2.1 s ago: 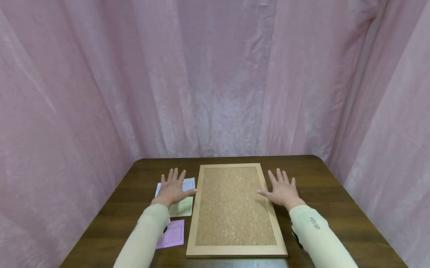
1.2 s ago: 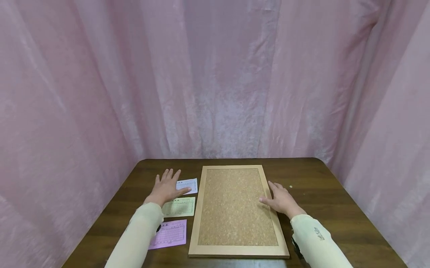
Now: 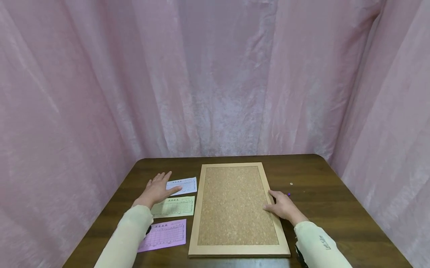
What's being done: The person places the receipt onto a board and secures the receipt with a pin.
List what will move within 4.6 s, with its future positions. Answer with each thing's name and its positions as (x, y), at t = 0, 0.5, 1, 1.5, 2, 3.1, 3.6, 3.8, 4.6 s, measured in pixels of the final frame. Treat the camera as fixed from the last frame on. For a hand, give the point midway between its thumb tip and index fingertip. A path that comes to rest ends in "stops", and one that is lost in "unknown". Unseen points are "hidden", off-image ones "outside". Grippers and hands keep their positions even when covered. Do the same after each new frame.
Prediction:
left hand: (174, 179) (170, 180) (164, 178) (157, 183) (157, 185) (158, 188) (158, 189) stops

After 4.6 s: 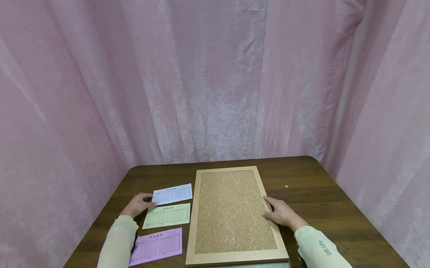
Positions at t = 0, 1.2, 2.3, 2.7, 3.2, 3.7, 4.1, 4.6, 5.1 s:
white paper receipt: (172, 194) (172, 194) (172, 188) (170, 190) (170, 191) (168, 191) (165, 189) (166, 185) (172, 175)
left hand: (154, 199) (154, 199) (153, 196) (151, 194) (150, 193) (150, 189) (146, 186) (149, 182) (158, 172)

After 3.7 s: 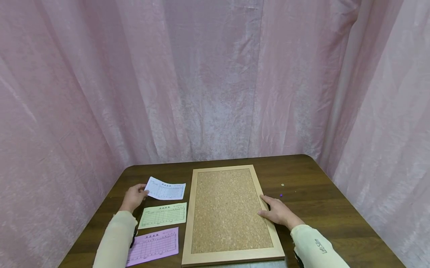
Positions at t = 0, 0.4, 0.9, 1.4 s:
white paper receipt: (165, 191) (161, 189) (162, 185) (168, 175)
left hand: (146, 189) (142, 186) (145, 182) (154, 172)

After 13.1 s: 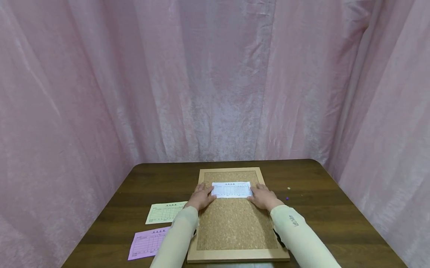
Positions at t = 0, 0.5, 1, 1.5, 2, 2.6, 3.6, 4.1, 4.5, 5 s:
right hand: (247, 192) (250, 188) (268, 176) (279, 175) (285, 177) (289, 180) (288, 185) stops

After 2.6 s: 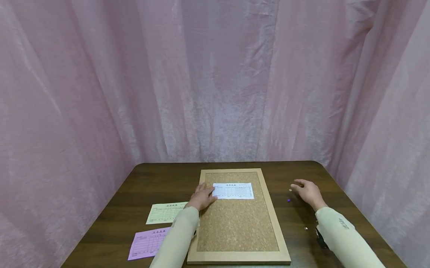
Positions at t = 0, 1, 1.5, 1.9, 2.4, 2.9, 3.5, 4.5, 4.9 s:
small yellow pin: (290, 190) (290, 190) (290, 190) (290, 189) (290, 190) (290, 190) (289, 189) (287, 181) (287, 181)

